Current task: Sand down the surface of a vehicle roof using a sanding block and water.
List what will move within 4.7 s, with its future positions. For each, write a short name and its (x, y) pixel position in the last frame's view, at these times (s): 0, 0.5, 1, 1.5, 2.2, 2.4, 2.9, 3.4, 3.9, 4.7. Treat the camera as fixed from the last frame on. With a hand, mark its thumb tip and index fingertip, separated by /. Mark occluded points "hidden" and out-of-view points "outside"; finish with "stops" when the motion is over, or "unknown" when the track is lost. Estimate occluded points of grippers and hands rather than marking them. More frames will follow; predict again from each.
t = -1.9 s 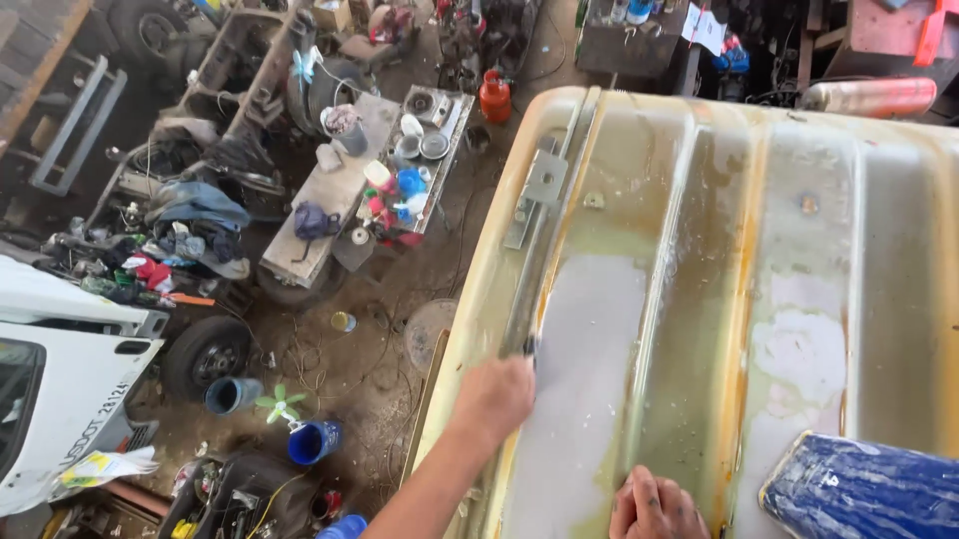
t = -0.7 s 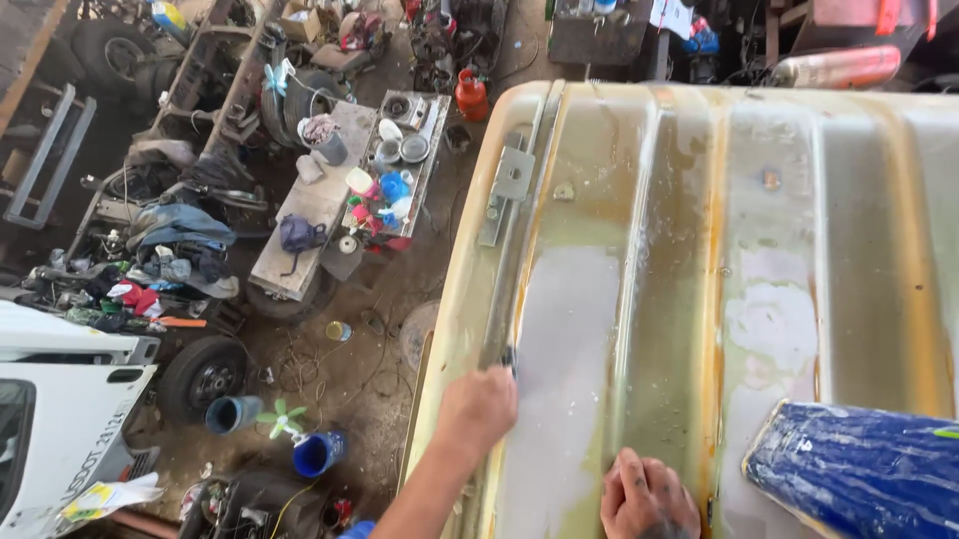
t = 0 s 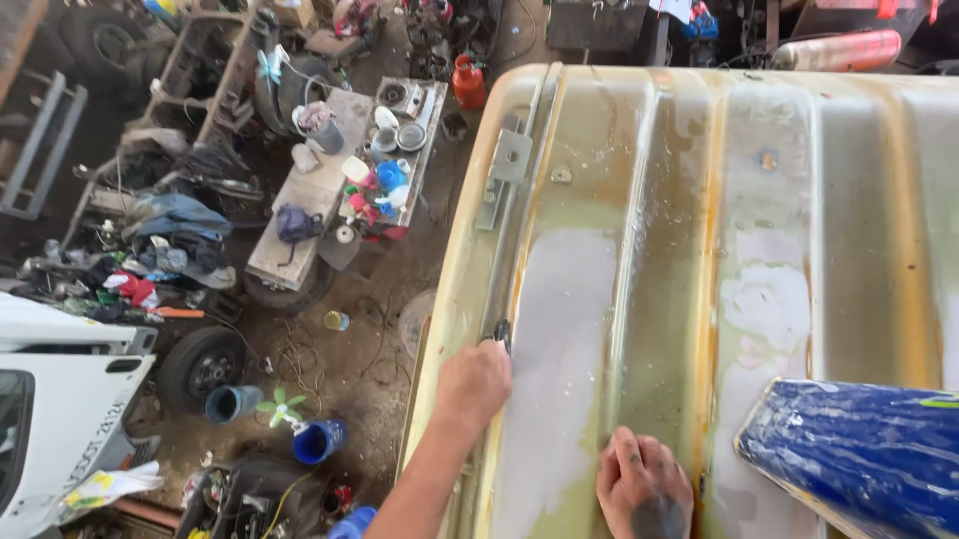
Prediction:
black sanding block (folded sandpaper): (502, 334) (502, 362) (504, 375) (506, 340) (515, 301) (517, 285) (519, 250) (521, 240) (519, 271) (518, 268)
left hand: (504, 366)/(498, 383) (503, 391)/(497, 406) (506, 387)/(497, 402) (510, 356)/(500, 369) (521, 316)/(513, 329) (514, 296)/(511, 310) (521, 272)/(515, 288) (522, 271)/(516, 286) (522, 282)/(518, 296) (519, 274)/(512, 289)

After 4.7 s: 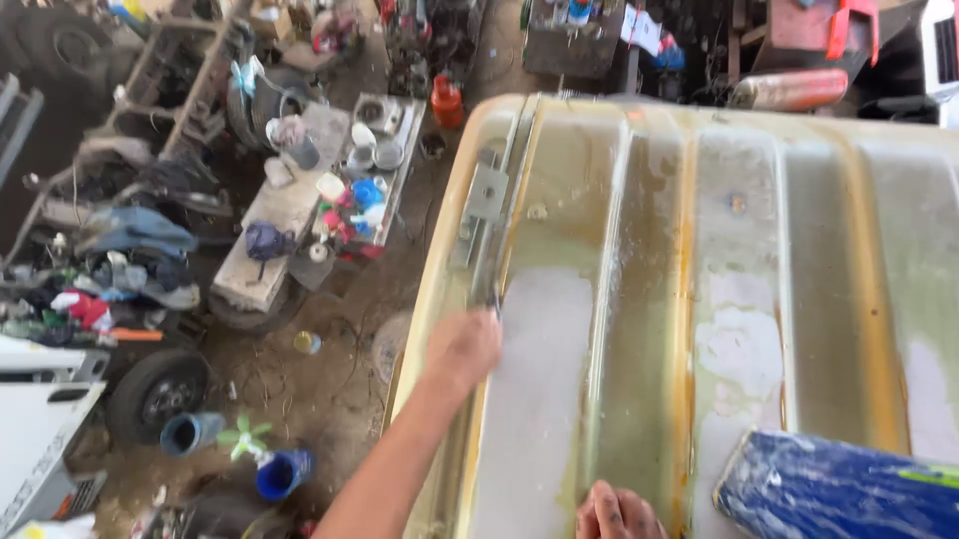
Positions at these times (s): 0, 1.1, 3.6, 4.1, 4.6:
left hand: (494, 309)/(487, 324) (484, 331)/(482, 345) (517, 386)/(494, 362) (505, 398)/(485, 373) (467, 496)/(456, 464)

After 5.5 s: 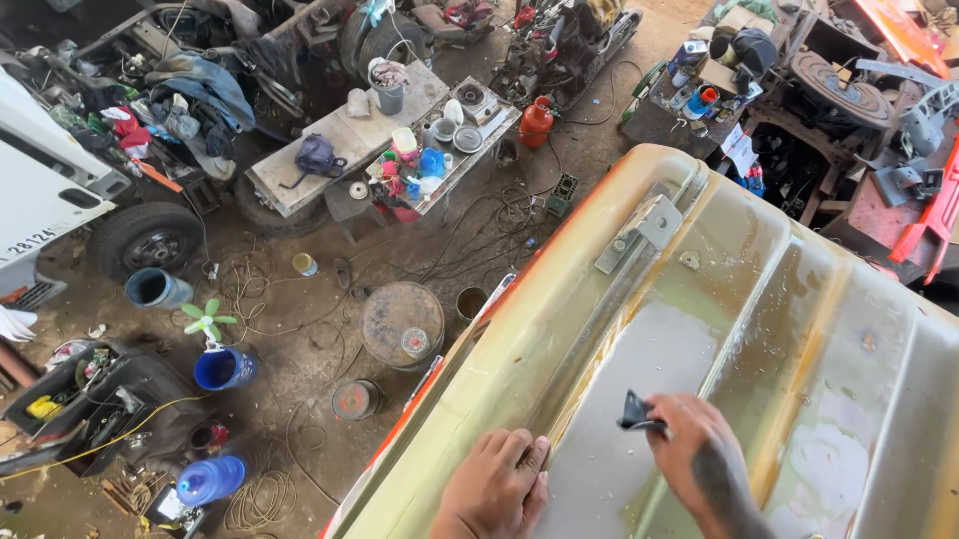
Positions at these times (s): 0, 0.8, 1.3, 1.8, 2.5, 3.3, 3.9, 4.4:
black sanding block (folded sandpaper): (640, 413) (651, 353) (642, 369) (622, 343) (628, 338) hidden hidden hidden
right hand: (650, 429)/(652, 407) (646, 373)/(642, 351) (636, 386)/(644, 364) (641, 354)/(614, 333) (637, 364)/(615, 346) (637, 377)/(620, 345) (610, 385)/(611, 345) (611, 381)/(617, 341)

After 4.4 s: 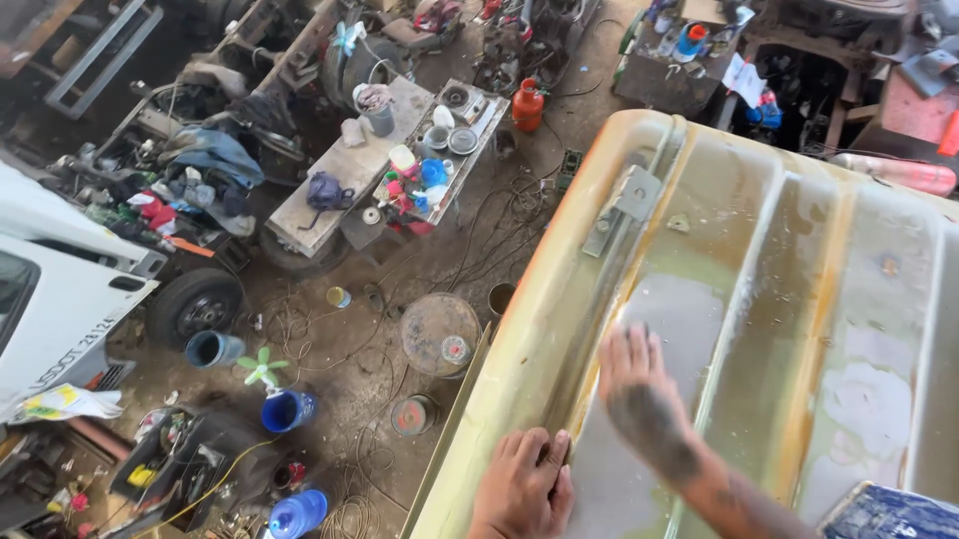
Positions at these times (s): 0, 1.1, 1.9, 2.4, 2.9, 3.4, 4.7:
black sanding block (folded sandpaper): hidden hidden (635, 342) (620, 380) hidden hidden hidden
right hand: (619, 371)/(616, 330) (610, 391)/(606, 349) (604, 411)/(601, 365) (616, 383)/(620, 343) (627, 374)/(604, 349) (626, 378)/(609, 347) (636, 357)/(614, 329)

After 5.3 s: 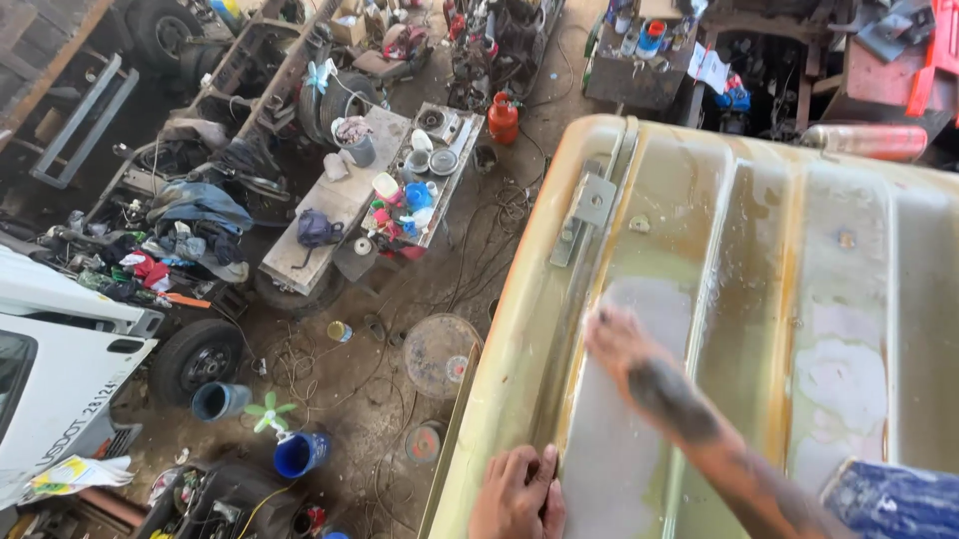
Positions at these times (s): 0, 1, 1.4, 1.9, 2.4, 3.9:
black sanding block (folded sandpaper): hidden hidden (570, 438) hidden hidden outside
left hand: (551, 488)/(551, 452) (550, 490)/(549, 453) (532, 492)/(527, 438) (538, 498)/(531, 445) (537, 494)/(531, 442) outside
right hand: (612, 352)/(590, 326) (592, 413)/(572, 379) (584, 466)/(562, 427) (581, 464)/(568, 424) (573, 464)/(562, 421) outside/(635, 534)

